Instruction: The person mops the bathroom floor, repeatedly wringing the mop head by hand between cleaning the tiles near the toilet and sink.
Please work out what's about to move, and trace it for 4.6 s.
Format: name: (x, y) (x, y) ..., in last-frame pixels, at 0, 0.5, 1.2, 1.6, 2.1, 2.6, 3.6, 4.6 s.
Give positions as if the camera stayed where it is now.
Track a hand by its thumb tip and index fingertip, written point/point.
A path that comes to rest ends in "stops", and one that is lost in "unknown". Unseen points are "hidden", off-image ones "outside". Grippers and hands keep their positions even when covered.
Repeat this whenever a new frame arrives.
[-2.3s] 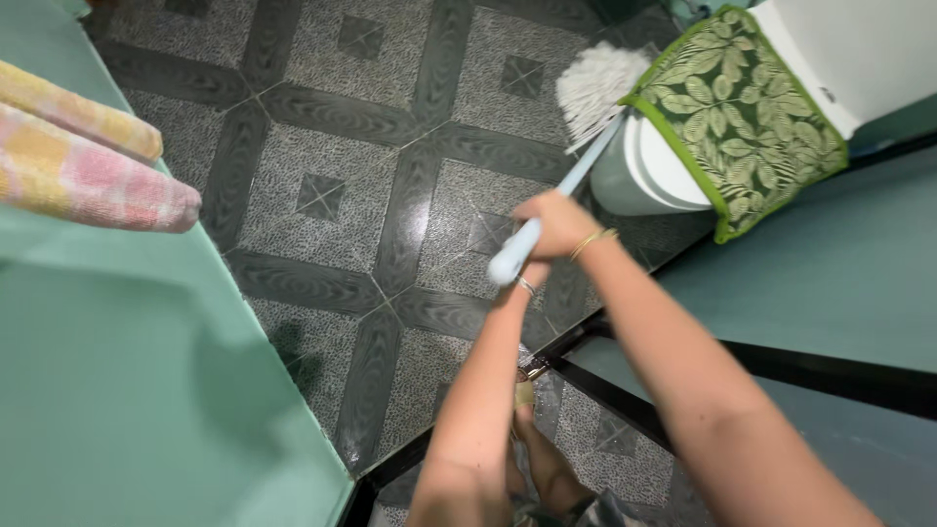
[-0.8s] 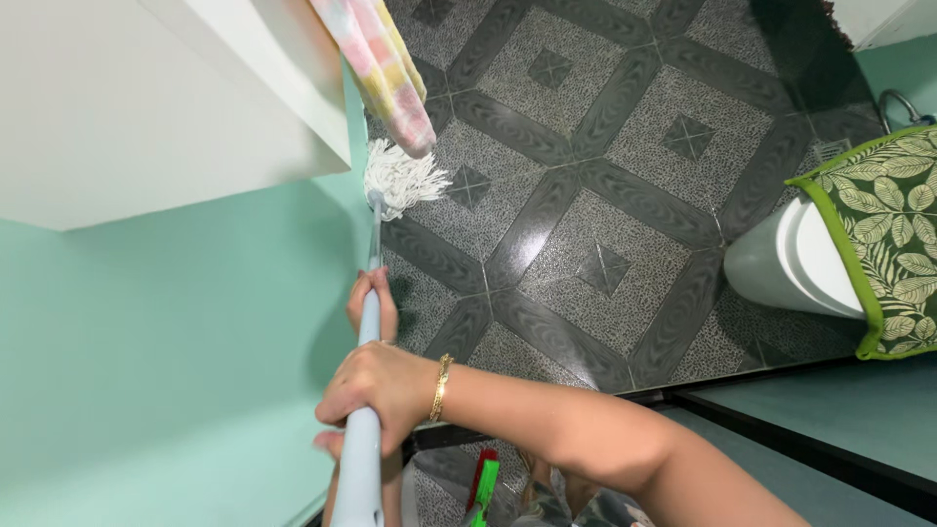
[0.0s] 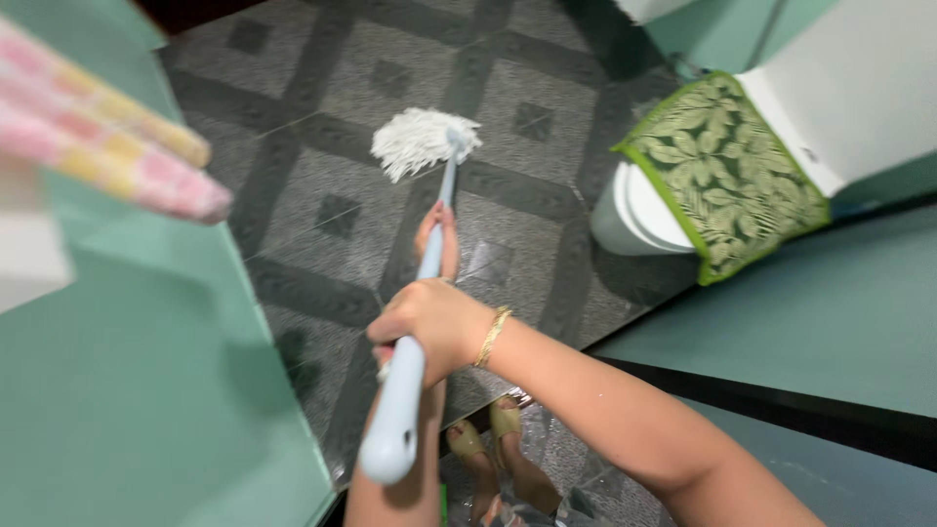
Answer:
string mop with pale blue handle: (439, 227) (551, 183) (264, 325) (152, 404) (321, 256) (491, 182) (445, 216) (371, 312)
left hand: (446, 209)/(450, 214) (556, 234)/(554, 206) (278, 339)/(260, 341) (188, 407)/(190, 403) (349, 199)/(348, 217) (521, 170)/(512, 177) (485, 225)/(468, 233) (446, 278)/(433, 302)
right hand: (391, 370)/(404, 354) (495, 278)/(517, 272) (170, 517)/(179, 486) outside (269, 306)/(326, 293) (509, 225)/(528, 230) (452, 367)/(476, 363) outside/(519, 439)

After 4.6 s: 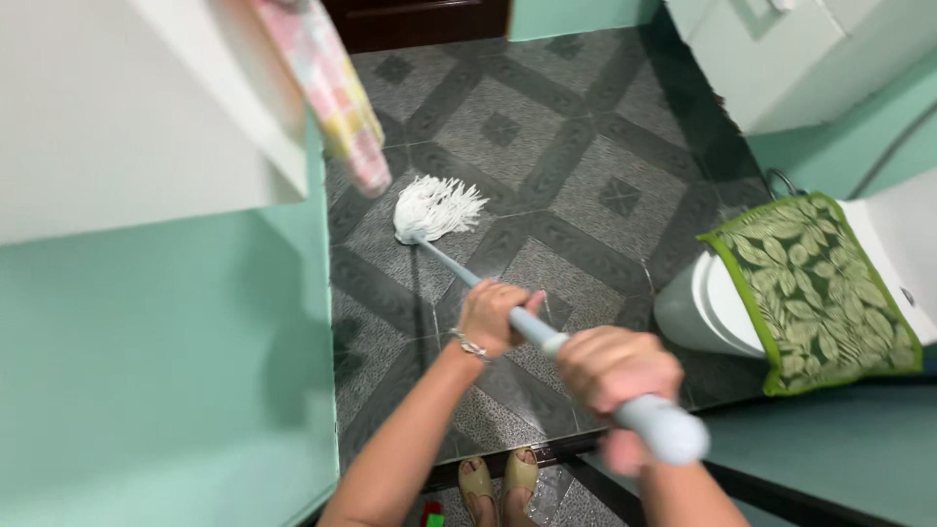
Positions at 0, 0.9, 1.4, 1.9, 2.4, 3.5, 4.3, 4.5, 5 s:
string mop with pale blue handle: (490, 293) (392, 312) (381, 329) (539, 321) (617, 337) (370, 377) (604, 404) (625, 403) (697, 394)
left hand: (541, 293)/(521, 312) (437, 317)/(426, 332) (398, 319)/(392, 335) (529, 306)/(536, 312) (600, 335)/(595, 330) (406, 344)/(404, 366) (612, 402)/(602, 394) (619, 396)/(621, 390) (664, 383)/(684, 380)
right hand: (629, 475)/(611, 414) (409, 428)/(441, 419) (357, 518)/(377, 498) (421, 495)/(421, 455) (482, 422)/(494, 405) (190, 384)/(262, 407) (511, 418)/(507, 405) (550, 422)/(546, 409) (639, 380)/(645, 394)

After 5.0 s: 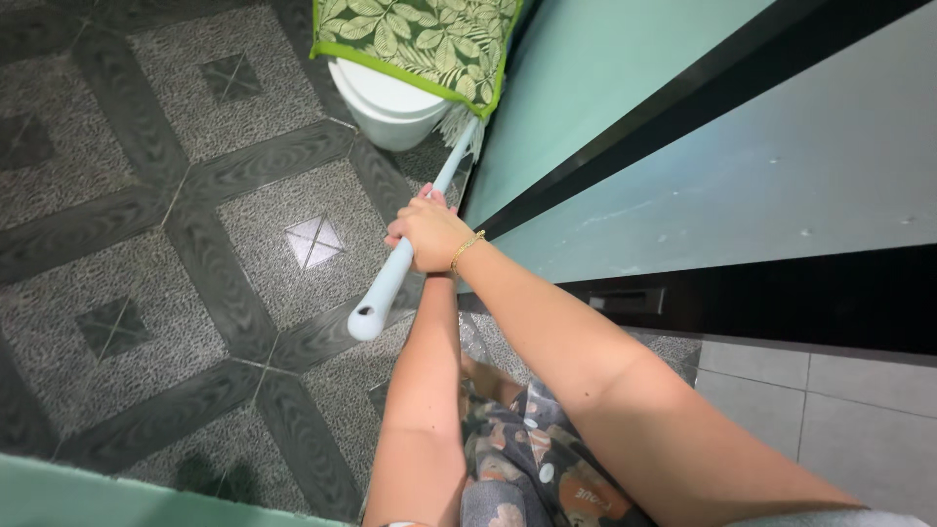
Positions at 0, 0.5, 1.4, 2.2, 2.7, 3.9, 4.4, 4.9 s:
string mop with pale blue handle: (435, 193) (417, 212) outside (127, 452) (338, 334) (369, 237) outside outside
left hand: (414, 209)/(424, 189) (366, 247)/(401, 224) outside (150, 388)/(198, 409) (346, 284)/(353, 283) (400, 294)/(368, 282) (227, 416)/(191, 423) outside
right hand: (393, 237)/(406, 241) (365, 300)/(375, 284) unknown

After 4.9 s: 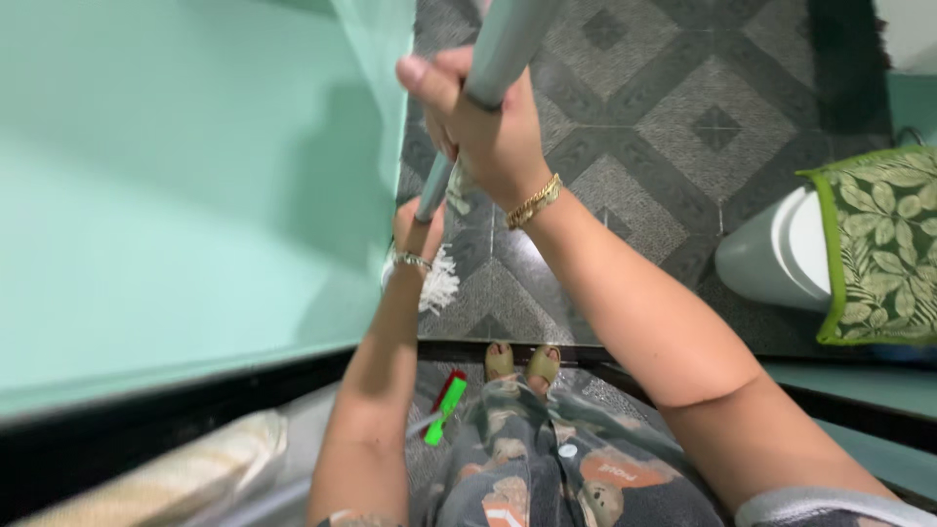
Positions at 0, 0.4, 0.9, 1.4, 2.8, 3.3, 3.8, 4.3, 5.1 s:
string mop with pale blue handle: (436, 183) (502, 166) (591, 255) (537, 209) (586, 235) (598, 209) (410, 209) (438, 194) (733, 180)
left hand: (446, 200)/(438, 213) (521, 186)/(517, 195) (618, 243)/(615, 249) (564, 212)/(557, 212) (606, 235)/(601, 241) (630, 217)/(625, 217) (428, 200)/(421, 205) (455, 181)/(447, 187) (738, 182)/(740, 182)
right hand: (410, 69)/(453, 132) (488, 37)/(494, 56) (501, 285)/(494, 268) (409, 221)/(421, 206) (476, 269)/(480, 258) (502, 225)/(510, 211) (338, 298)/(362, 278) (394, 269)/(383, 249) (708, 150)/(734, 163)

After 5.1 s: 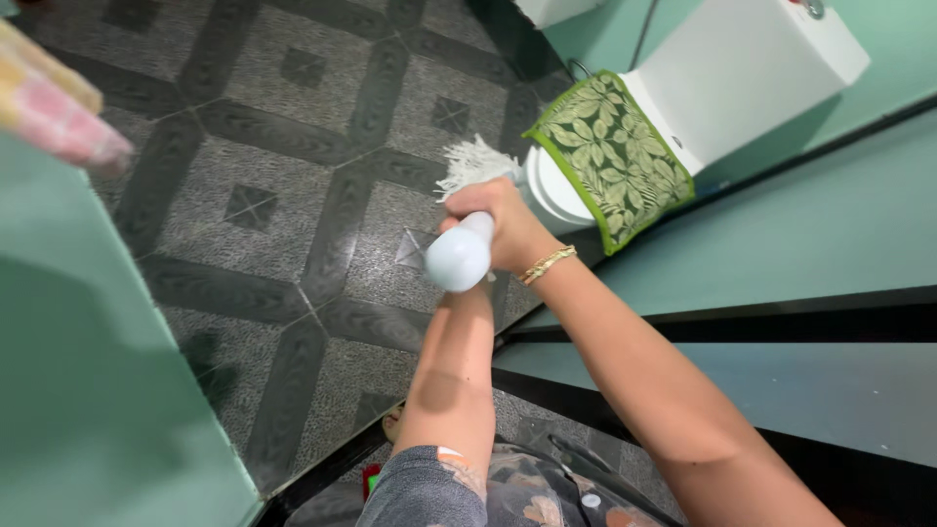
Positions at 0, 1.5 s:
string mop with pale blue handle: (480, 220) (426, 213)
left hand: (487, 206)/(490, 199) (418, 230)/(406, 205)
right hand: (440, 230)/(467, 229) (557, 130)/(540, 180)

